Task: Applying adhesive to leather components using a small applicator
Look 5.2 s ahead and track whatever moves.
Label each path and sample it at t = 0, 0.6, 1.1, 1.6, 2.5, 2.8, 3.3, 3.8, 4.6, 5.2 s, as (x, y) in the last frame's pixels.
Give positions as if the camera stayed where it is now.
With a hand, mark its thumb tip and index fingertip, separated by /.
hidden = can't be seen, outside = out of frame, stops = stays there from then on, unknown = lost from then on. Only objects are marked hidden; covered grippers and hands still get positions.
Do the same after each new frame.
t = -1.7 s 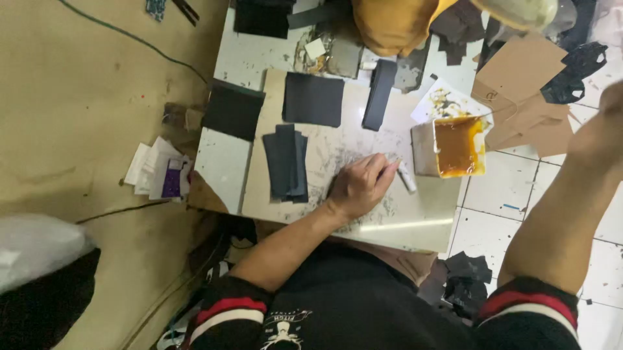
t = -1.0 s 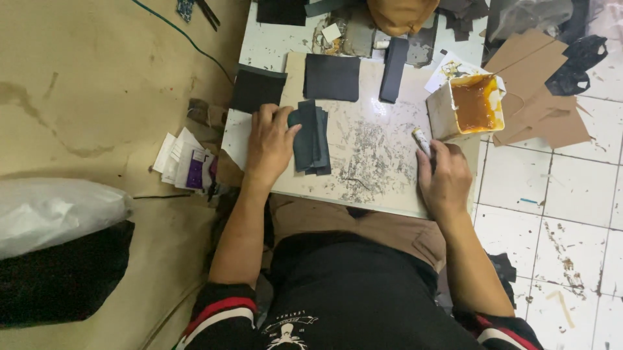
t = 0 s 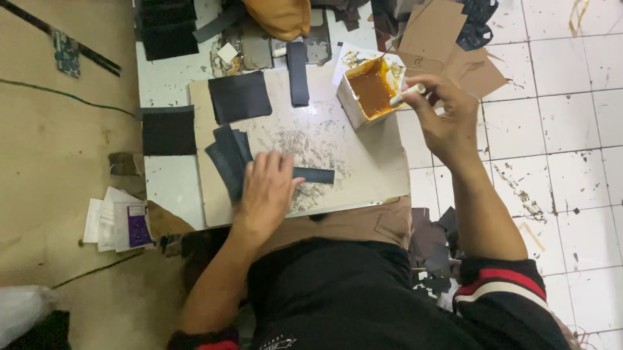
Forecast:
small white glue applicator: (407, 94) (380, 84) (395, 87) (362, 106) (311, 134) (317, 165) (312, 140) (307, 143) (318, 157) (319, 184)
left hand: (301, 181)/(291, 161) (294, 173)/(293, 161) (307, 146)/(304, 133) (297, 165)/(291, 143) (300, 167)/(295, 144) (300, 167)/(294, 145) (299, 167)/(293, 144) (298, 169)/(294, 145) (299, 165)/(290, 144) (301, 164)/(290, 143)
right hand: (402, 92)/(409, 79) (377, 83)/(381, 75) (394, 81)/(399, 80) unknown

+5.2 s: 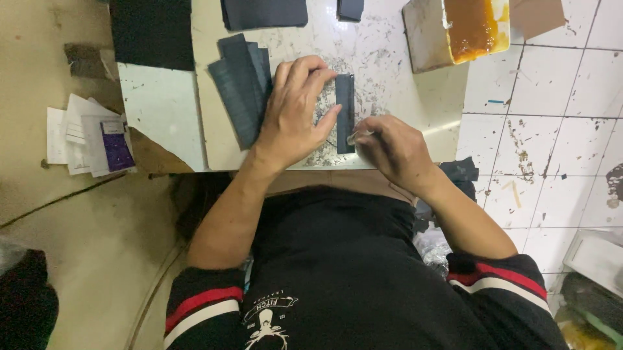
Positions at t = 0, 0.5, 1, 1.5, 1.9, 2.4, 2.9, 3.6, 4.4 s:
small white glue applicator: (360, 136) (357, 144) (396, 134) (406, 82) (400, 80) (405, 88) stops
narrow blue-grey leather strip: (345, 114) (346, 114) (346, 119) (362, 120) (353, 119) stops
black rectangular leather panel: (265, 12) (265, 12) (265, 12) (265, 12) outside (381, 90) (372, 149) (366, 130) (368, 127)
left hand: (341, 107)/(334, 75) (340, 108)/(336, 78) (340, 113)/(345, 84) (366, 106)/(375, 102) outside/(272, 0) (330, 115)/(334, 113) (338, 160)/(328, 170) (340, 148)/(323, 162) (339, 148)/(323, 163)
right hand: (362, 136)/(362, 127) (358, 144)/(353, 138) (403, 137)/(408, 126) (419, 118)/(407, 99) (406, 117)/(401, 97) (408, 151)/(423, 126) (386, 152)/(416, 126) (387, 135)/(411, 115) (387, 129)/(405, 111)

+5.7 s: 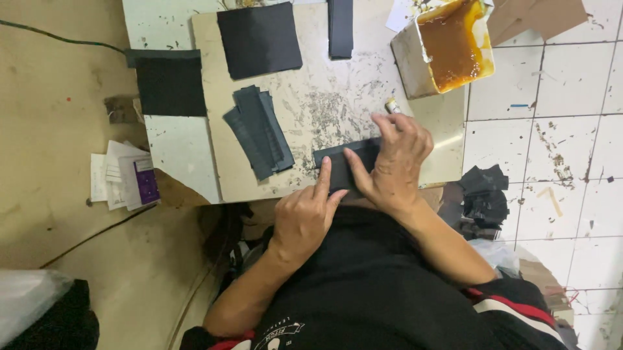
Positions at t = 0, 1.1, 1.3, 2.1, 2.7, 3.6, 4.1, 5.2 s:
small white glue applicator: (393, 108) (393, 108) (393, 108) (401, 117) (398, 116) (477, 40) (444, 39) (403, 128)
narrow blue-grey leather strip: (348, 147) (351, 159) (292, 153) (155, 47) stops
black rectangular leather panel: (350, 173) (358, 182) (288, 184) (174, 97) (160, 79) stops
narrow blue-grey leather strip: (259, 125) (259, 125) (259, 125) (259, 125) (259, 125) (261, 142) (339, 143) (338, 145)
left hand: (346, 191)/(331, 160) (331, 178)/(322, 167) (269, 166)/(253, 152) (182, 119)/(155, 93) (201, 116)/(188, 92) (254, 139)/(250, 126) (334, 111)/(334, 108) (332, 145)/(325, 108)
right hand: (349, 149)/(376, 113) (399, 140)/(416, 123) (399, 143)/(414, 125) (396, 140)/(410, 125) (390, 136)/(412, 118) (486, 46)/(498, 28) (454, 39)/(456, 23) (408, 132)/(405, 108)

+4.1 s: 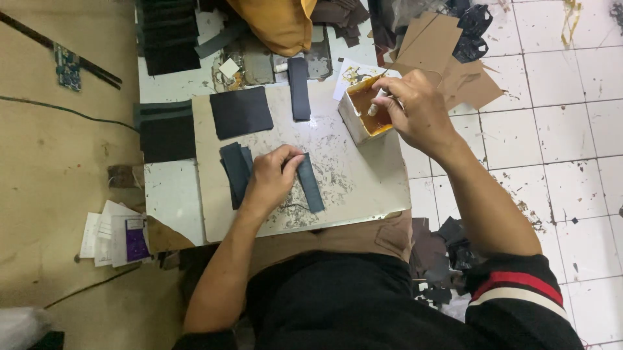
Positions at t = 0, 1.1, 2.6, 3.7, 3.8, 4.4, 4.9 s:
small white glue applicator: (377, 103) (347, 158) (316, 155) (322, 186) (324, 189) (326, 200) (344, 194)
left hand: (303, 156)/(303, 154) (304, 183)/(296, 154) (299, 185)/(295, 159) (299, 179)/(295, 159) (299, 179)/(295, 158) (301, 178)/(292, 162) (301, 181)/(299, 164)
right hand: (377, 100)/(376, 90) (349, 155)/(345, 139) (317, 153)/(313, 146) (320, 185)/(318, 179) (320, 189)/(317, 182) (322, 202)/(317, 195) (344, 197)/(342, 187)

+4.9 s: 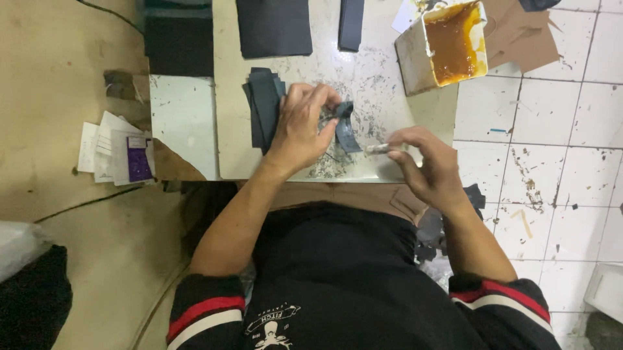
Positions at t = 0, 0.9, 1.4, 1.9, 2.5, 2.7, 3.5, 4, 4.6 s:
small white glue applicator: (384, 148) (403, 110) stops
narrow blue-grey leather strip: (345, 126) (350, 149) stops
black rectangular leather panel: (274, 26) (274, 26) (283, 15) (387, 189) (357, 165) stops
left hand: (336, 124)/(339, 104) (322, 60)/(314, 57) (289, 36)/(285, 40) (352, 193)/(360, 185) (331, 174)/(327, 182) stops
right hand: (388, 152)/(389, 140) (409, 116)/(417, 116) (411, 116)/(421, 114) (394, 192)/(419, 154) (383, 159)/(410, 130) (382, 158)/(409, 131) (380, 154)/(404, 126) stops

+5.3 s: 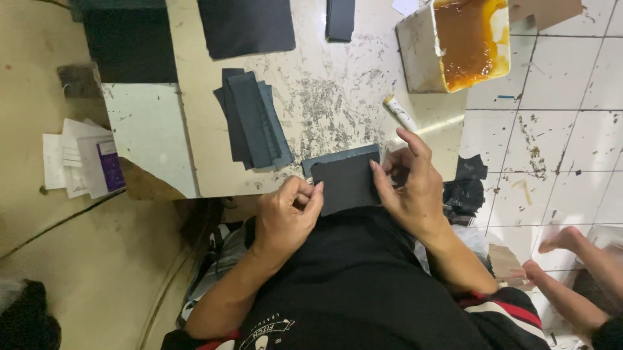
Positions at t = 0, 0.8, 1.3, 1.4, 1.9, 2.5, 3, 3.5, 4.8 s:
narrow blue-grey leather strip: (341, 155) (341, 155) (341, 155) (341, 155) (341, 155) (341, 155) (342, 153) (342, 151) (171, 92)
black rectangular leather panel: (346, 183) (343, 180) (342, 178) (343, 179) (347, 182) (350, 189) (349, 188) (348, 186) (174, 155)
left hand: (320, 188)/(311, 199) (330, 201)/(320, 173) (328, 201)/(320, 172) (328, 202)/(320, 173) (350, 198)/(349, 170) (323, 184)/(309, 163) (327, 179)/(315, 161) (325, 177)/(314, 160) (140, 121)/(92, 90)
right hand: (375, 166)/(402, 132) (366, 155)/(415, 120) (327, 162)/(369, 122) (331, 159)/(373, 118) (367, 156)/(414, 121) (415, 149)/(440, 127) (403, 147)/(424, 124) (394, 148)/(416, 127) (389, 149)/(409, 130)

